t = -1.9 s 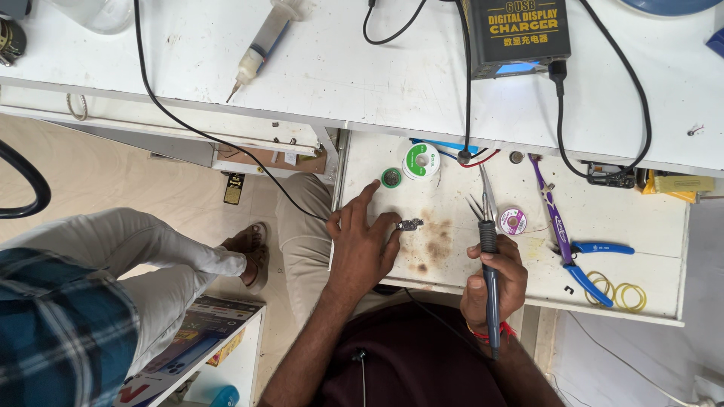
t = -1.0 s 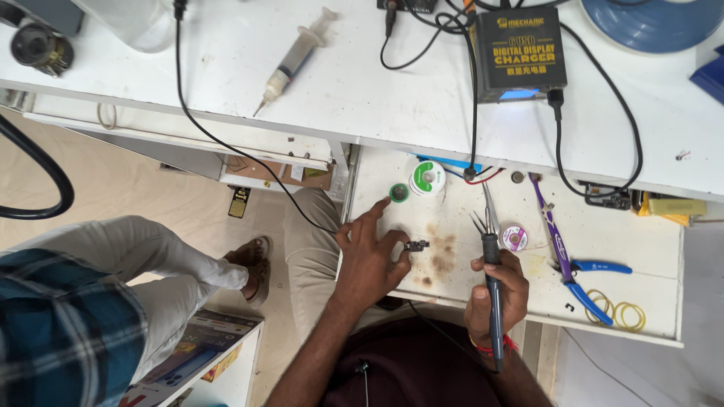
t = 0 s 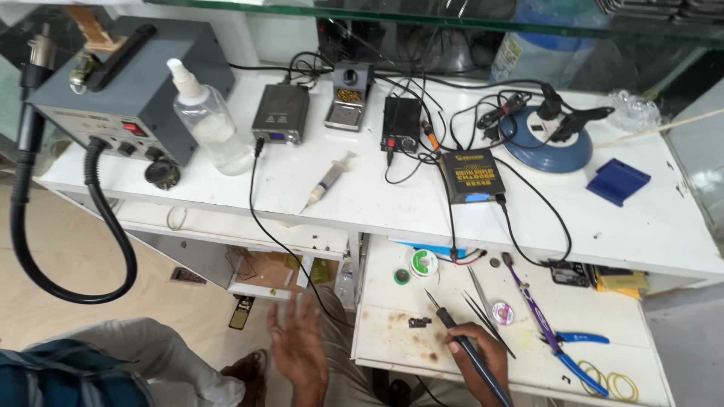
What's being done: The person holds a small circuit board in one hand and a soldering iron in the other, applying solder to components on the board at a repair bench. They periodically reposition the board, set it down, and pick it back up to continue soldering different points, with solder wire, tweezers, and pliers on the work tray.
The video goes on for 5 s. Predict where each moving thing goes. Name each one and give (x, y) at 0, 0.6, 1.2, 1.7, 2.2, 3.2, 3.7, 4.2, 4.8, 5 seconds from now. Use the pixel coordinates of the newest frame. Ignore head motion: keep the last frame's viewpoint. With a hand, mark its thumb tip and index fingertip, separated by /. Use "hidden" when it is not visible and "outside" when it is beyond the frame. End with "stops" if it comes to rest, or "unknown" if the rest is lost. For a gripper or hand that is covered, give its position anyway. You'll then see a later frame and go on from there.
dark blue soldering iron: (467, 345) (457, 340) (461, 344) (463, 343) (460, 341) (484, 350) (472, 366) (465, 376) (459, 384) (463, 374)
left hand: (308, 304)/(277, 286) (341, 290)/(324, 265) (354, 297)/(336, 283) (345, 285)/(334, 266) (347, 298)/(326, 267) (292, 301)/(283, 294) (407, 343)/(394, 303) (409, 338)/(409, 319) (410, 337)/(405, 321) (410, 338)/(406, 314)
right hand: (443, 334)/(445, 322) (439, 336)/(439, 326) (437, 333)/(440, 321) (444, 335)/(444, 325) (442, 337)/(444, 327) (469, 342)/(475, 331) (457, 355)/(472, 340) (452, 367)/(460, 349) (449, 378)/(457, 361) (454, 367)/(461, 350)

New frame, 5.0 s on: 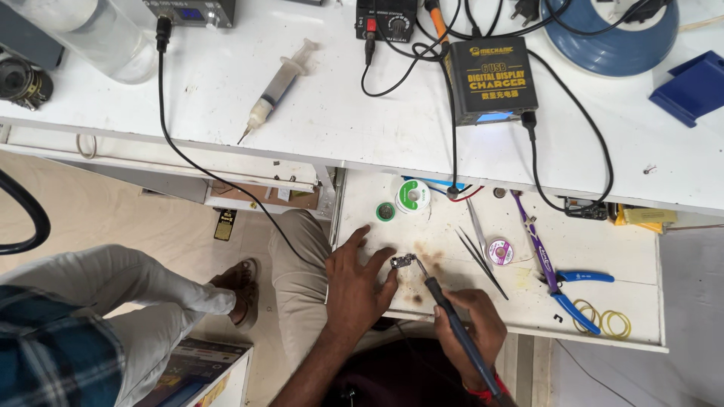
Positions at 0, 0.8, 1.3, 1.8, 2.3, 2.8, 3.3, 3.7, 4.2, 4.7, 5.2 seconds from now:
dark blue soldering iron: (449, 313) (461, 309) (456, 310) (457, 311) (456, 310) (456, 310) (461, 312) (465, 313) (464, 313) (465, 312) (462, 306)
right hand: (440, 306)/(449, 289) (449, 302)/(454, 288) (443, 302)/(454, 293) (444, 305)/(452, 294) (442, 303)/(451, 293) (443, 303)/(453, 293) (446, 303)/(459, 294) (452, 303)/(465, 297) (451, 305)/(464, 297) (451, 303)/(463, 294) (452, 299)/(462, 291)

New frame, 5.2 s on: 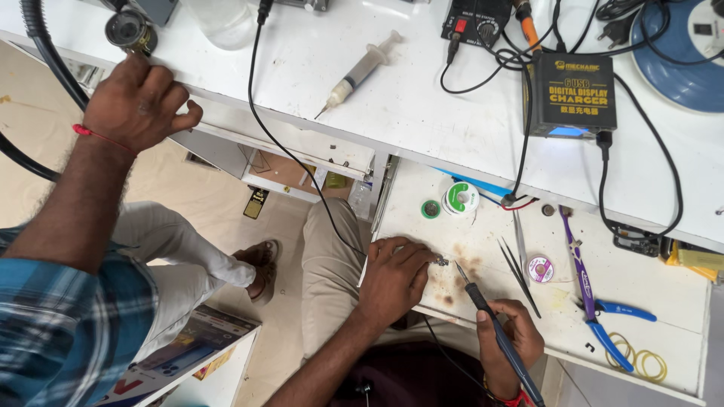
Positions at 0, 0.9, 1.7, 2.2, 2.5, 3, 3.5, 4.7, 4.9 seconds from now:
dark blue soldering iron: (490, 318) (499, 293) (497, 295) (504, 304) (495, 301) (477, 330) (520, 302) (506, 284) (506, 283)
right hand: (480, 308)/(492, 303) (486, 273)/(496, 267) (482, 275)/(487, 270) (498, 283)/(504, 277) (481, 281)/(492, 276) (465, 318)/(481, 318) (504, 286)/(525, 289) (491, 270)/(503, 269) (493, 268)/(503, 269)

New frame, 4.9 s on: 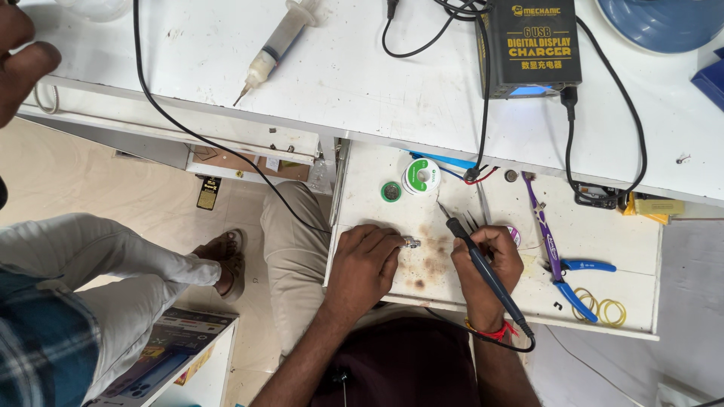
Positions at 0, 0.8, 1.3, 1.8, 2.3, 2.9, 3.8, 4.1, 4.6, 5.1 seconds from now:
dark blue soldering iron: (475, 254) (475, 255) (475, 254) (508, 280) (511, 304) (459, 326) (444, 317) (444, 307) stops
left hand: (393, 254)/(400, 242) (394, 254)/(400, 241) (394, 253)/(399, 242) (393, 254)/(401, 239) (388, 254)/(390, 229) (396, 257)/(395, 236) stops
right hand: (461, 241)/(471, 241) (459, 240)/(472, 241) (459, 239)/(471, 240) (496, 264)/(499, 263) (514, 295)/(504, 292) (453, 323)/(469, 307) (432, 310)/(446, 306) (431, 298)/(446, 296) stops

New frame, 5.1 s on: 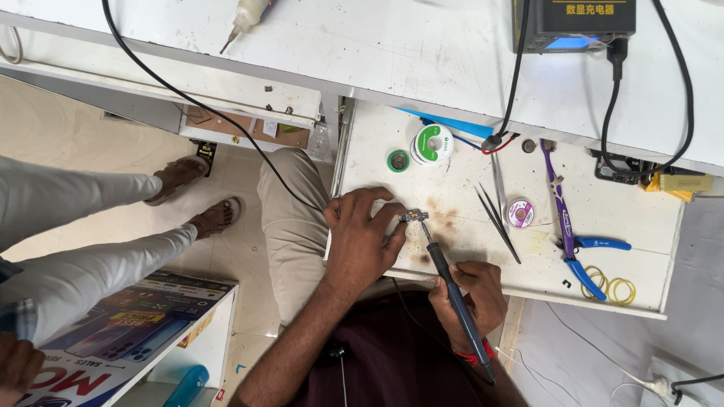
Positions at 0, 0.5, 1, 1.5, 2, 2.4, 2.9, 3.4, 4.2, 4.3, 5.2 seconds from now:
right hand: (434, 275)/(450, 273) (435, 274)/(450, 271) (435, 275)/(450, 270) (437, 275)/(450, 272) (436, 275)/(450, 270) (436, 276)/(450, 269) (446, 272)/(463, 262) (442, 275)/(461, 273) stops

